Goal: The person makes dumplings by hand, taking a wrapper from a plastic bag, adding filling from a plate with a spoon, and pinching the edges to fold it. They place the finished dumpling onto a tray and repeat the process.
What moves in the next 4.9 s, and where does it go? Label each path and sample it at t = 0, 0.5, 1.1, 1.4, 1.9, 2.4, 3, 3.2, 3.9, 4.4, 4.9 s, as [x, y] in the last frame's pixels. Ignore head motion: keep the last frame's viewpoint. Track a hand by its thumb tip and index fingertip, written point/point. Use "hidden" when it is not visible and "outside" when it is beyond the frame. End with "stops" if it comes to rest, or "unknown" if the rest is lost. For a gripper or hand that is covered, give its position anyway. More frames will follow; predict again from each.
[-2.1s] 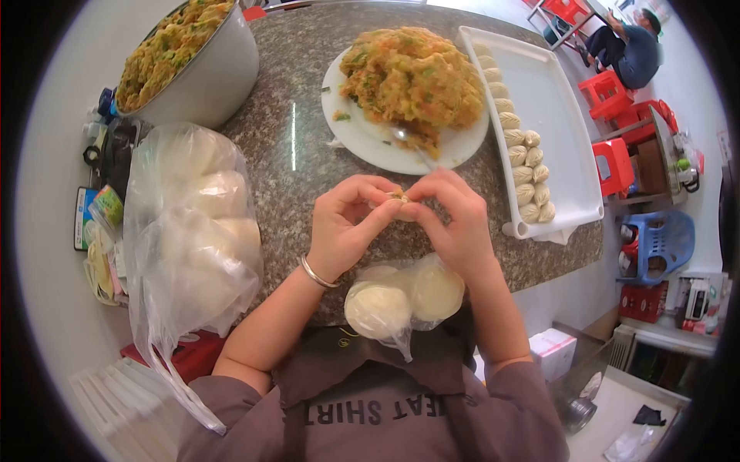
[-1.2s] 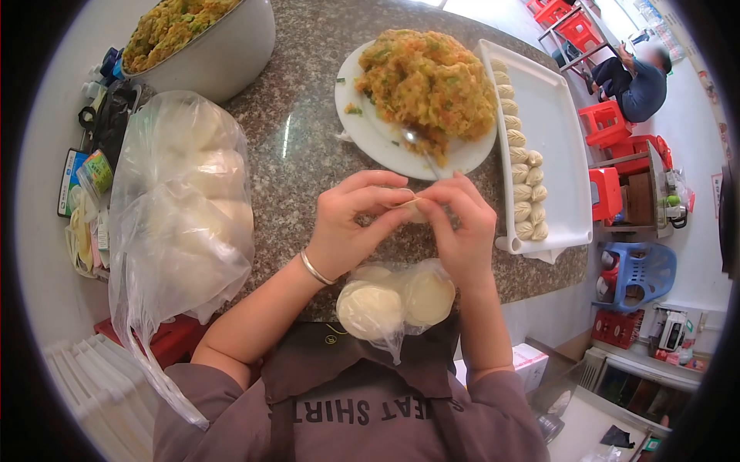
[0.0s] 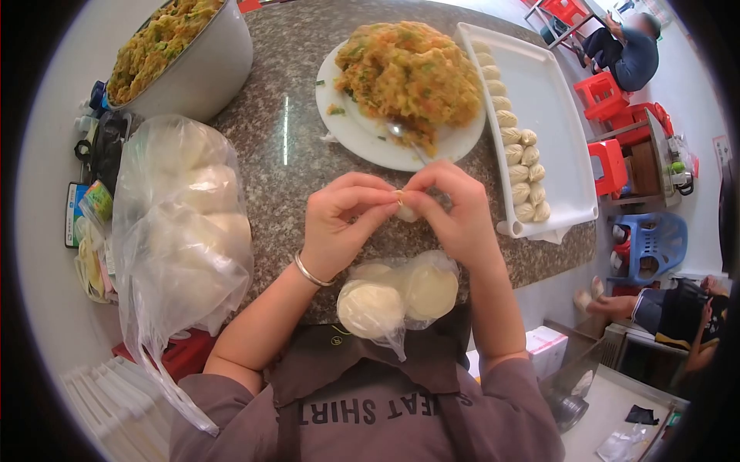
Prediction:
pleated dumpling: [405, 208] [404, 207] [394, 199] [391, 203] [390, 202] [400, 203] [534, 119] [523, 122] stops
left hand: [391, 210]/[395, 197] [387, 204]/[389, 193] [384, 195]/[383, 181] [380, 190]/[385, 184] [384, 196]/[392, 182] [379, 189]/[404, 181] [389, 193]/[404, 178] [389, 197]/[400, 180] [418, 264]/[426, 262] [414, 263]/[418, 261] [419, 284]/[439, 262]
right hand: [409, 198]/[414, 194] [409, 197]/[415, 190] [404, 190]/[409, 188] [396, 190]/[403, 184] [402, 189]/[408, 187] [421, 195]/[422, 177] [530, 105]/[531, 96] [528, 103]/[527, 116] [441, 297]/[440, 281] [441, 287]/[446, 275] [436, 293]/[439, 282]

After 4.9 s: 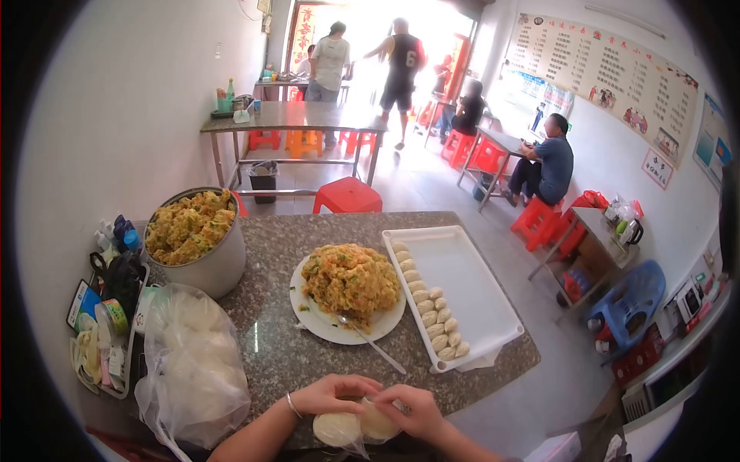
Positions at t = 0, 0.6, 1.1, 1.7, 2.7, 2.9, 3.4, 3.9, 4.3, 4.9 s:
round dumpling wrapper: [377, 413] [363, 387] [345, 365] [340, 364] [335, 359] [335, 360] [339, 363] [341, 361] [336, 354] [328, 350]
round dumpling wrapper: hidden hidden [368, 375] [380, 415] stops
metal spoon: [372, 344] [372, 344] [372, 344] [372, 344] [357, 342] [360, 342] [365, 336] [352, 323] [369, 327] [348, 356]
left hand: [366, 404]/[379, 391] [359, 384]/[364, 368] [337, 362]/[340, 358] [333, 356]/[338, 352] [323, 349]/[336, 346] [325, 350]/[336, 346] [324, 351]/[342, 349] [328, 353]/[344, 352] [321, 345]/[340, 344] [310, 339]/[329, 334]
right hand: [377, 406]/[377, 399] [377, 380]/[378, 372] [379, 388]/[378, 380] [383, 399]/[378, 387] [364, 369]/[369, 351] [371, 365]/[372, 350] [378, 353]/[373, 340] [371, 340]/[365, 328] [387, 342]/[382, 332] [373, 373]/[364, 364]

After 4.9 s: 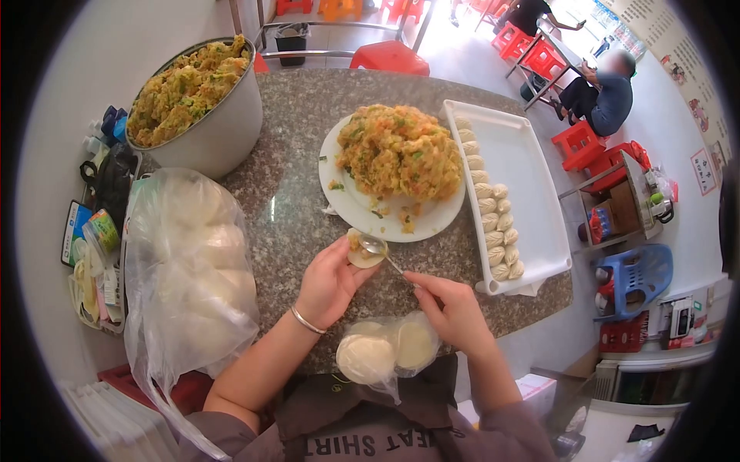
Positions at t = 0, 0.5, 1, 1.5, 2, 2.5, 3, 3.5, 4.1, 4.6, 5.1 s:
round dumpling wrapper: [365, 251] [369, 251] [366, 251] [357, 246] [354, 249] [359, 246] [359, 248] [355, 240] [400, 233] [404, 238] [402, 241]
metal spoon: [391, 262] [400, 232] [399, 255] [383, 257] [393, 266] [395, 253] [394, 256] [423, 235] hidden hidden hidden
left hand: [344, 236]/[368, 228] [348, 239]/[372, 236] [344, 234]/[372, 235] [333, 229]/[359, 228] [332, 227]/[360, 226] [326, 219]/[363, 219] [327, 219]/[363, 219] [369, 264]/[353, 213] [398, 246]/[394, 212] [393, 252]/[399, 228] [389, 248]/[393, 230]
right hand: [421, 292]/[412, 276] [424, 263]/[418, 246] [425, 287]/[414, 269] [414, 274]/[402, 256] [423, 292]/[409, 277] [426, 283]/[417, 266] [426, 284]/[417, 265] [440, 266]/[435, 248] [417, 246]/[417, 233] [423, 240]/[420, 233] [414, 254]/[416, 246]

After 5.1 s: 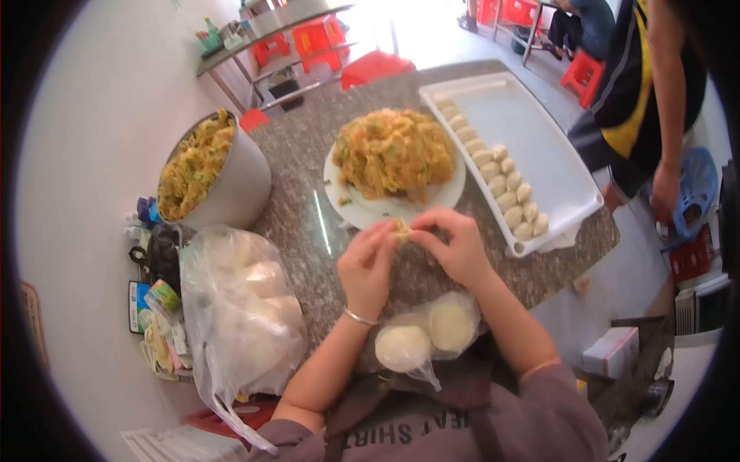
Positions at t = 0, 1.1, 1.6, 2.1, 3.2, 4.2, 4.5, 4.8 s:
round dumpling wrapper: [400, 230] [417, 242] [418, 245] [417, 246] stops
left hand: [391, 240]/[391, 223] [410, 253]/[412, 240] [410, 254]/[411, 240] [408, 251]/[407, 238] [406, 248]/[404, 237] [408, 248]/[408, 239] [411, 253]/[412, 243] [407, 248]/[407, 241]
right hand: [414, 238]/[414, 231] [424, 241]/[426, 235] [431, 240]/[432, 235] [429, 237]/[431, 230] [423, 245]/[425, 240] [427, 237]/[429, 233] [420, 244]/[422, 240] [416, 242]/[420, 238]

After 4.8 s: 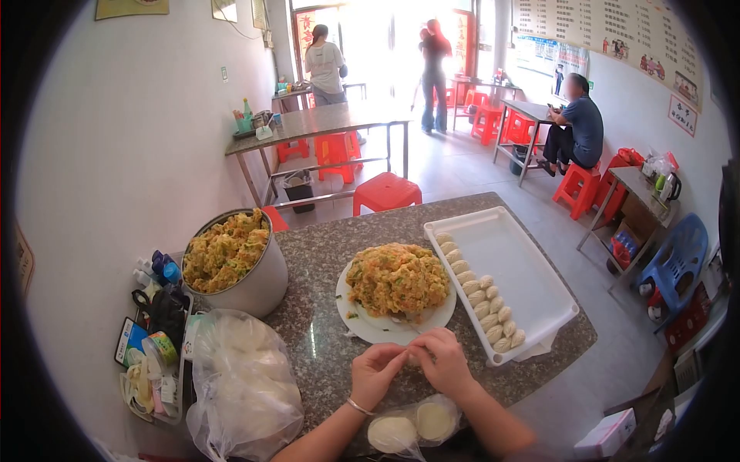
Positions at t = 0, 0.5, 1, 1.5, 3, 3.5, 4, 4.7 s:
round dumpling wrapper: [412, 358] [409, 361] [408, 362] [406, 361] [480, 271] [572, 253] [572, 253] [481, 271]
left hand: [403, 356]/[403, 350] [403, 359]/[403, 352] [400, 356]/[403, 350] [400, 358]/[403, 347] [410, 360]/[420, 352] stops
right hand: [412, 351]/[415, 349] [413, 352]/[416, 348] [411, 351]/[414, 347] [412, 351]/[414, 347] [477, 259]/[481, 259] [572, 295]/[470, 258] [585, 295]/[493, 236] [479, 267]/[484, 257]

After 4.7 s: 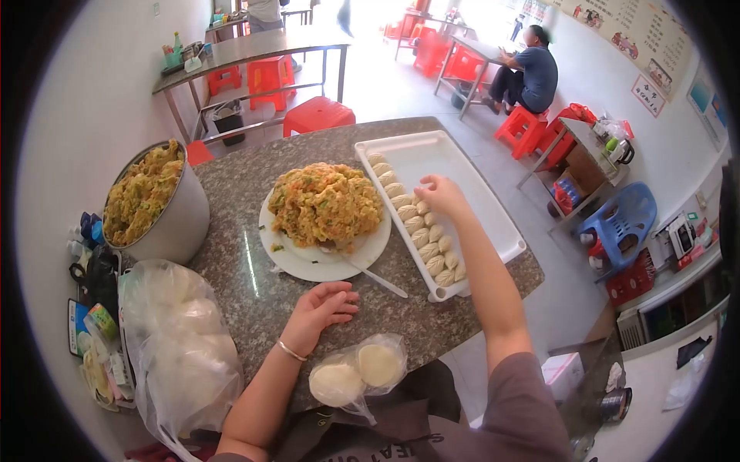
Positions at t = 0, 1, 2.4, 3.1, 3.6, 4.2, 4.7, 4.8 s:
round dumpling wrapper: [379, 364] [378, 361] [348, 301] [350, 302] [349, 302] [331, 290] [328, 292] [330, 299]
metal spoon: [365, 271] [365, 271] [394, 233] [388, 250] [383, 263] [358, 286] [356, 291] [359, 301]
left hand: [341, 294]/[349, 287] [354, 306]/[362, 310] [334, 289]/[349, 287] [334, 295]/[349, 290] [329, 291]/[347, 286] [305, 280]/[327, 273] [300, 281]/[320, 272] [303, 281]/[325, 276]
right hand: [416, 192]/[423, 182] [380, 359]/[376, 346] [416, 269]/[408, 256] [403, 271]/[397, 257] [399, 280]/[392, 268] [386, 305]/[372, 292] [384, 308]/[373, 296] [384, 315]/[370, 304]

